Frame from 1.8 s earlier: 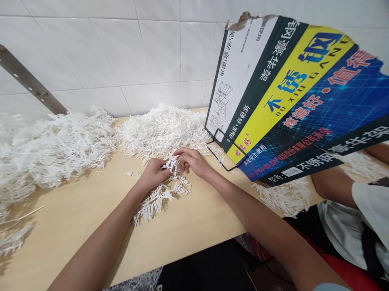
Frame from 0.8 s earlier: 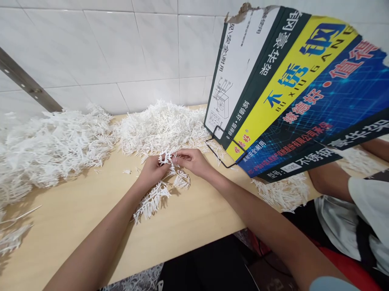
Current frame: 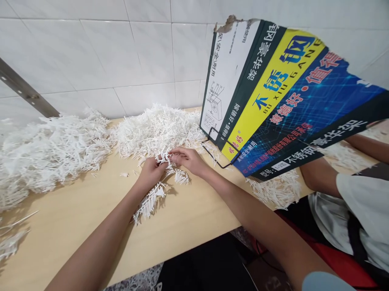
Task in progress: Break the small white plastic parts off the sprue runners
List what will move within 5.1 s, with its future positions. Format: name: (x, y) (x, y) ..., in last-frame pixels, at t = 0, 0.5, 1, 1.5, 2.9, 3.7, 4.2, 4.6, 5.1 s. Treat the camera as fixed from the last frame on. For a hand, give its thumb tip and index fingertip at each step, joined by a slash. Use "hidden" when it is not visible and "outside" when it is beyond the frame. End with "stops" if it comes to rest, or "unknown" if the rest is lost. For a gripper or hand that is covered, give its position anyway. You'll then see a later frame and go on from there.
right hand: (172, 158)/(169, 154) (186, 143)/(185, 143) (186, 144)/(186, 149) (173, 162)/(172, 163) (188, 144)/(186, 140) (174, 156)/(172, 155) (174, 158)/(171, 155) (171, 158)/(171, 160) (170, 161)/(167, 152)

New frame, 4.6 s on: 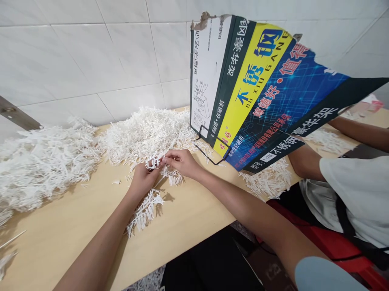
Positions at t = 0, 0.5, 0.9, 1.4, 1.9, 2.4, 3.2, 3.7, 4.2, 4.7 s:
right hand: (162, 160)/(163, 162) (160, 163)/(157, 154) (164, 158)/(162, 164) (160, 162)/(160, 159) (161, 160)/(164, 163) (159, 168)/(166, 166) (161, 165)/(163, 166) (167, 157)/(172, 165) (180, 141)/(176, 144) (163, 161)/(162, 165)

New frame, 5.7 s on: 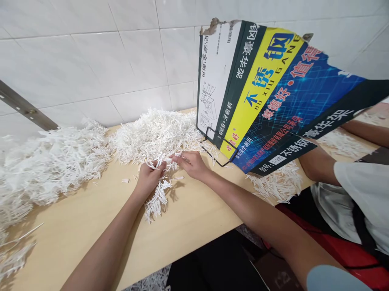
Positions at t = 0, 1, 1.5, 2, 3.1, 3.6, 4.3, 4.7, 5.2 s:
white plastic sprue runners with branch-like parts: (160, 180) (156, 179) (153, 181) (163, 178) (148, 182) (147, 182) (154, 182) (162, 175) (163, 177)
left hand: (165, 161)/(160, 173) (168, 160)/(162, 171) (167, 160)/(161, 171) (168, 162)/(161, 172) (159, 157)/(151, 174) (156, 158)/(149, 171) (158, 157)/(152, 170) (163, 157)/(166, 164) (171, 167)/(169, 167)
right hand: (173, 157)/(172, 162) (178, 154)/(171, 147) (193, 138)/(188, 136) (193, 137)/(187, 145) (175, 160)/(172, 155) (196, 138)/(193, 140) (170, 157)/(174, 161) (173, 155)/(181, 161) (177, 151)/(179, 160)

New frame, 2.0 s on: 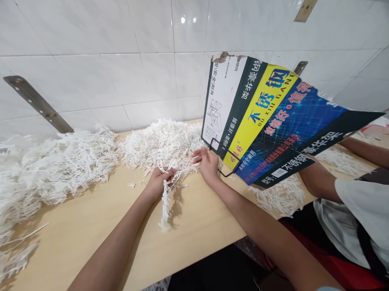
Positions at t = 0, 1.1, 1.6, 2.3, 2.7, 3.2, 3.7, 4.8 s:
white plastic sprue runners with branch-like parts: (169, 184) (156, 187) (154, 187) (161, 188) (168, 182) (169, 184) (171, 184) (166, 183)
left hand: (176, 170)/(168, 179) (167, 164)/(158, 180) (164, 165)/(156, 177) (166, 163)/(160, 176) (171, 164)/(173, 171) (177, 175)/(175, 175) (180, 174)/(177, 176) (171, 168)/(167, 172)
right hand: (200, 148)/(193, 154) (182, 168)/(179, 163) (203, 148)/(199, 150) (177, 165)/(180, 169) (180, 163)/(187, 169) (184, 159)/(185, 168) (189, 156)/(188, 166) (181, 167)/(183, 170)

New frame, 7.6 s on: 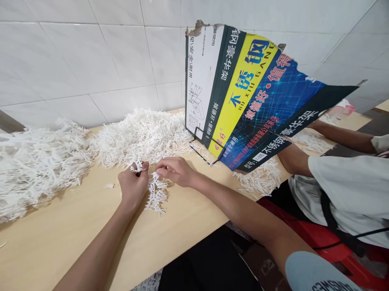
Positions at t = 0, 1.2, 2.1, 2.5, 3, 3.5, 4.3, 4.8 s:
white plastic sprue runners with branch-like parts: (152, 186) (159, 169) (158, 168) (155, 171) (151, 168) (160, 167) (151, 169) (149, 167)
left hand: (146, 163)/(146, 172) (154, 182)/(151, 186) (153, 182)/(151, 184) (150, 183)/(148, 187) (149, 180)/(147, 181) (156, 182)/(156, 182) (147, 184)/(149, 183) (147, 178)/(148, 178)
right hand: (157, 170)/(158, 173) (180, 140)/(185, 153) (166, 153)/(167, 157) (178, 142)/(175, 144) (161, 158)/(166, 165) (174, 147)/(176, 158) (180, 139)/(178, 145) (161, 155)/(161, 157)

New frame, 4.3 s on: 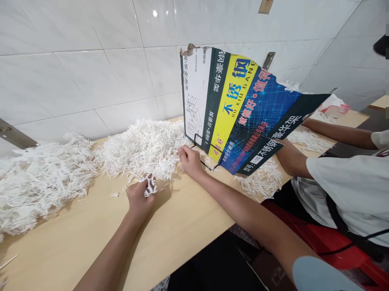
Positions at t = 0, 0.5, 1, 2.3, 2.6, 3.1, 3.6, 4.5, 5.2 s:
white plastic sprue runners with branch-like parts: (153, 176) (152, 175) (154, 176) (154, 175) (153, 175) (166, 185) (166, 183) (167, 183) (169, 182)
left hand: (150, 191)/(152, 190) (150, 185)/(151, 185) (150, 190)/(153, 187) (149, 188)/(152, 186) (149, 189)/(152, 189) (158, 194)/(161, 196) (160, 191)/(163, 189) (165, 189)/(165, 191) (162, 191)/(165, 191)
right hand: (180, 146)/(178, 152) (162, 163)/(162, 164) (174, 151)/(173, 153) (169, 155)/(163, 155) (167, 160)/(168, 166) (164, 171)/(157, 168) (167, 176)/(169, 174) (163, 173)/(161, 167) (163, 164)/(163, 165)

